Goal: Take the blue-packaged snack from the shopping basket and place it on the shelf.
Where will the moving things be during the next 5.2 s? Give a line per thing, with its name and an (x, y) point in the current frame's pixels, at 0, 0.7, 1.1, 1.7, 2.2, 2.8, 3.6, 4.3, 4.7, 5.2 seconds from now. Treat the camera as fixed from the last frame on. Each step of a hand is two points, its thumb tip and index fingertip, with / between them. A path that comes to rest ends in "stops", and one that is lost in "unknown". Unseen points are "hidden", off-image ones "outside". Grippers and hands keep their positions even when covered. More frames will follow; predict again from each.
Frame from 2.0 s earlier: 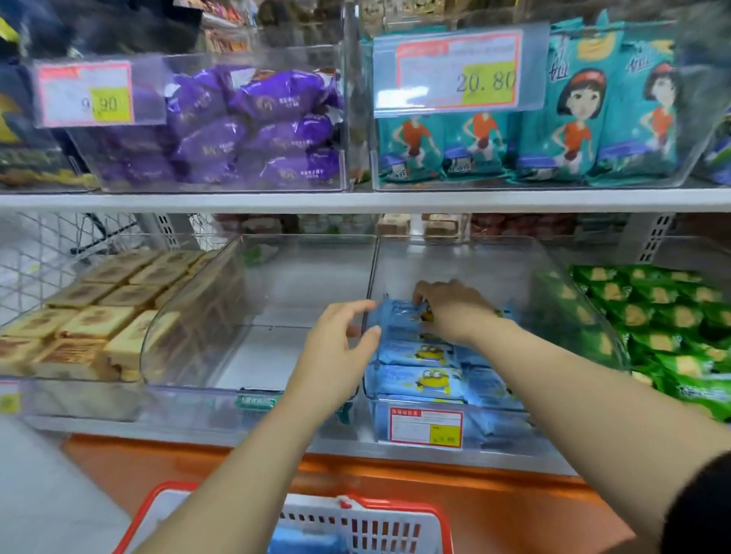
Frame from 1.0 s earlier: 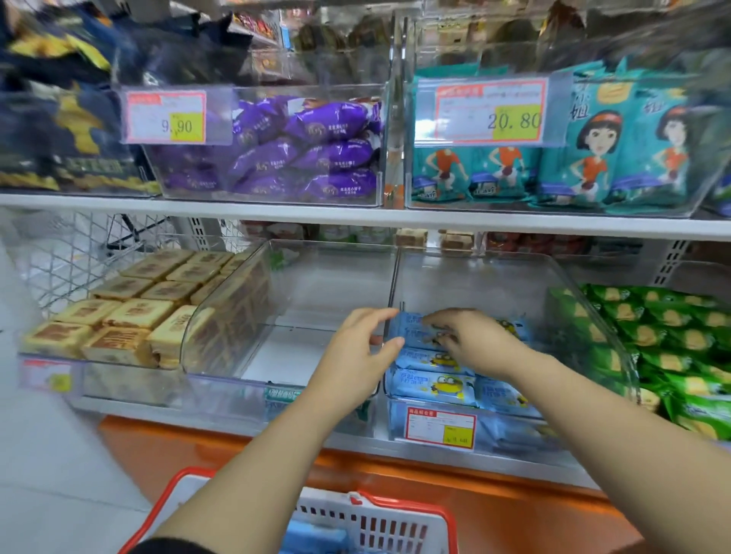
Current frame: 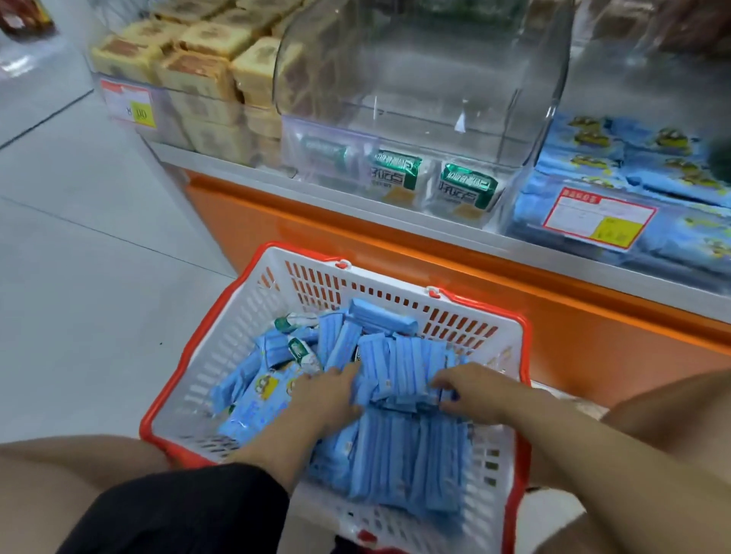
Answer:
blue cartoon snack packet: (372, 363) (395, 366) (454, 293) (502, 275) (570, 197) (663, 135) (629, 152) (657, 144) stops
left hand: (362, 410)/(357, 365) (398, 375)/(390, 356) (438, 310)/(457, 315) (483, 269)/(494, 226) (553, 175)/(556, 166) (622, 152)/(627, 137) (627, 203)/(625, 182) (591, 180)/(585, 154) (585, 191)/(579, 161) (588, 217)/(590, 186)
right hand: (438, 405)/(429, 389) (425, 385)/(413, 348) (477, 294)/(461, 270) (509, 268)/(509, 240) (560, 238)/(584, 152) (691, 153)/(686, 123) (654, 183)/(632, 161) (642, 209)/(619, 165) (645, 208)/(621, 170) (595, 233)/(594, 205)

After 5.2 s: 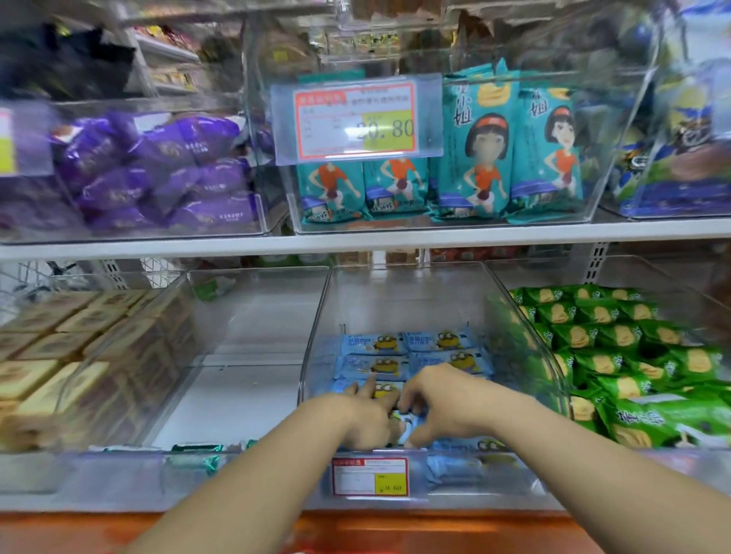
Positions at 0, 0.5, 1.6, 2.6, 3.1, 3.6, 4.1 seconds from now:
blue cartoon snack packet: hidden hidden hidden outside outside outside (255, 413)
left hand: (401, 427)/(401, 389) (392, 426)/(395, 387) (317, 481)/(333, 436) outside outside outside (250, 528)/(239, 472)
right hand: (405, 449)/(402, 414) (408, 426)/(407, 421) (375, 489)/(358, 476) outside outside outside (206, 485)/(242, 403)

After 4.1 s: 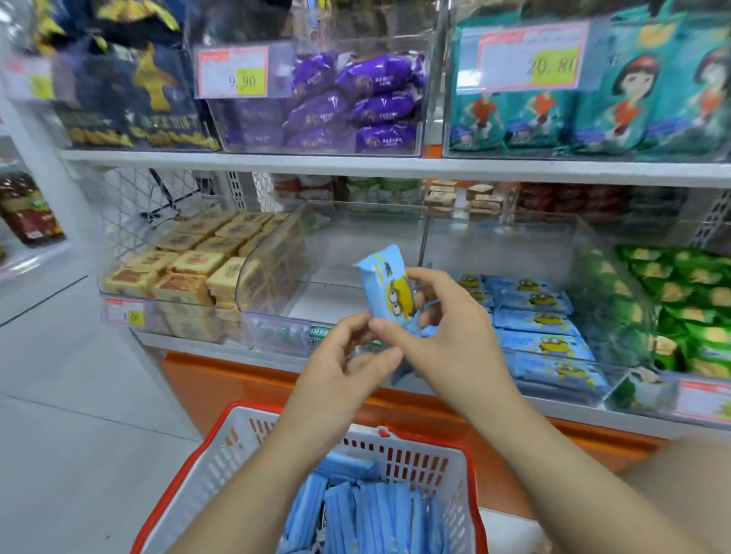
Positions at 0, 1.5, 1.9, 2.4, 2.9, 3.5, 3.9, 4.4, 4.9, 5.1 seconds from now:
blue cartoon snack packet: (392, 295) (517, 275) (508, 281) (520, 278) (527, 281) stops
blue cartoon snack packet: hidden hidden hidden hidden hidden (340, 500) (346, 508) (352, 468) (394, 416) (418, 365)
left hand: (399, 358)/(389, 325) (432, 265)/(443, 249) (426, 263)/(446, 252) (429, 264)/(445, 256) (365, 372)/(383, 363) (352, 542)/(354, 512) outside/(363, 535) (333, 474)/(331, 463) (381, 411)/(379, 396) (406, 356)/(410, 335)
right hand: (373, 324)/(398, 277) (529, 273)/(521, 253) (527, 290)/(508, 267) (490, 289)/(489, 272) (417, 402)/(409, 398) (413, 527)/(406, 518) (406, 530)/(404, 513) (390, 480)/(391, 466) (402, 447)/(402, 390) (419, 402)/(420, 348)

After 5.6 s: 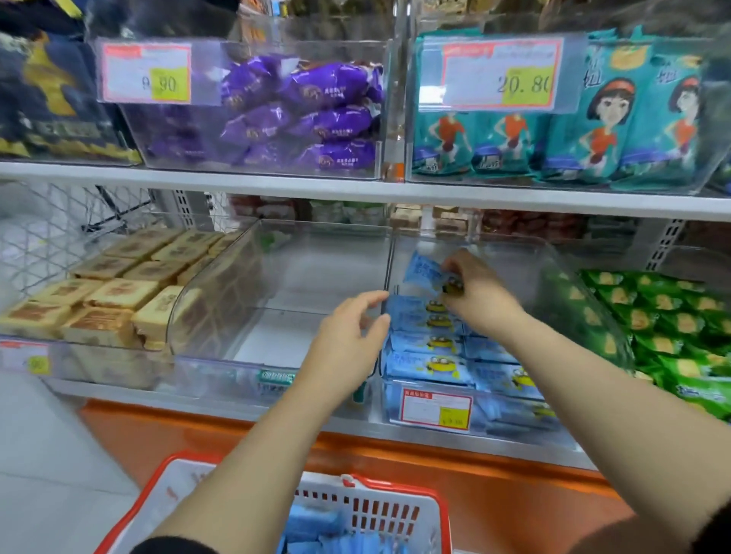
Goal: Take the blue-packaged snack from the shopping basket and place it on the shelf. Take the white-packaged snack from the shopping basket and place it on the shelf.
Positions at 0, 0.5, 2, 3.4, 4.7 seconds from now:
blue cartoon snack packet: (432, 278) (421, 288) (427, 308) stops
white and green snack packet: hidden hidden hidden outside (259, 335)
left hand: (387, 317)/(392, 294) (387, 311)/(395, 292) (243, 498)/(270, 461) outside (199, 401)/(219, 341)
right hand: (440, 297)/(444, 276) (430, 302)/(427, 291) (333, 496)/(318, 485) outside (255, 344)/(258, 328)

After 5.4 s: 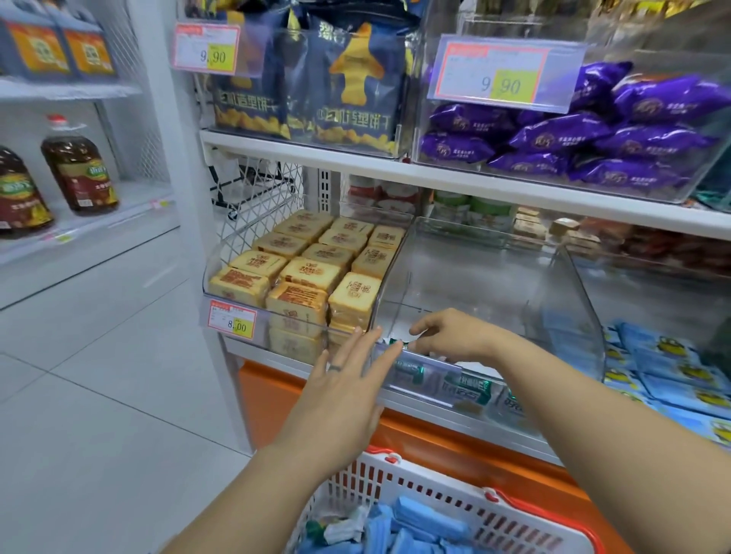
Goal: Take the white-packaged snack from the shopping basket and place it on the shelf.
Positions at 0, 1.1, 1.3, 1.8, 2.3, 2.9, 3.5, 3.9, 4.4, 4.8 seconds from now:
white and green snack packet: (345, 529) (342, 526) (345, 524) (411, 504) (526, 472) (505, 300) (459, 367) (461, 366) (468, 367) (468, 367)
white and green snack packet: hidden hidden hidden (353, 530) (353, 530) (353, 530) (353, 530) (353, 530) (353, 530) (358, 514)
left hand: (383, 398)/(401, 332) (329, 540)/(328, 516) (322, 545)/(331, 521) (337, 513)/(413, 495) (457, 493)/(501, 450) (445, 327)/(440, 287) (438, 348)/(440, 345) (437, 345)/(444, 341) (392, 441)/(409, 429) (351, 516)/(357, 501)
right hand: (410, 348)/(409, 334) outside/(433, 549) (445, 552)/(433, 544) (448, 500)/(444, 481) (521, 439)/(511, 407) (498, 314)/(502, 286) (469, 364)/(448, 351) (465, 365)/(454, 343) (460, 476)/(448, 470) outside

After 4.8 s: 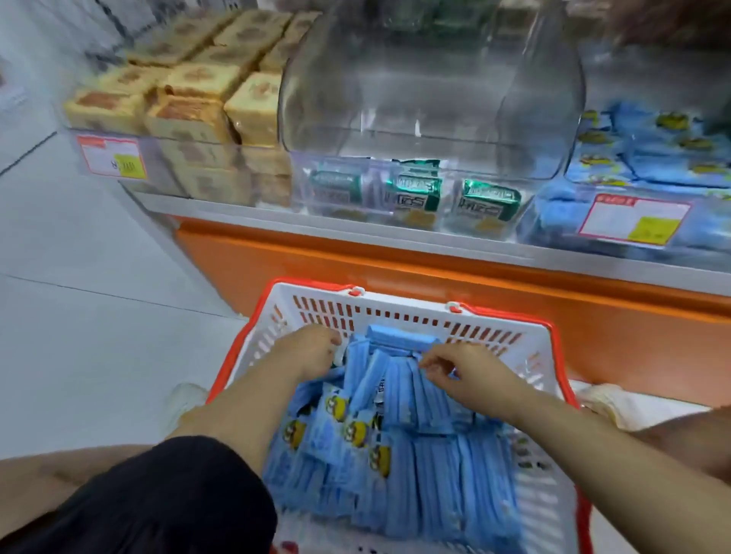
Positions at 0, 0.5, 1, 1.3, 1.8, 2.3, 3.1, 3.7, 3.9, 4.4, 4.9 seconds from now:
white and green snack packet: (417, 168) (417, 168) (417, 168) (417, 168) (417, 168) (417, 168) (417, 168) (417, 168) (425, 190) (414, 194) (419, 192)
white and green snack packet: (339, 352) (341, 357) (340, 338) (400, 323) (515, 140) (478, 180) (482, 191) (487, 200) (486, 200) (476, 208) (484, 205)
left hand: (331, 353)/(338, 343) (343, 376)/(340, 381) (326, 333)/(330, 337) (366, 313)/(394, 305) (412, 210)/(447, 160) (398, 226)/(421, 155) (399, 225)/(420, 154) (414, 156)/(426, 131) (426, 202)/(433, 176) (417, 211)/(418, 196) (421, 210)/(418, 196)
right hand: (428, 372)/(419, 371) (431, 379)/(422, 373) (421, 353)/(409, 347) (413, 322)/(413, 274) (519, 142)/(514, 108) (496, 166)/(473, 163) (500, 190)/(474, 190) (472, 186)/(466, 201) (476, 202)/(475, 202) (476, 226)/(453, 195) (484, 229)/(473, 203)

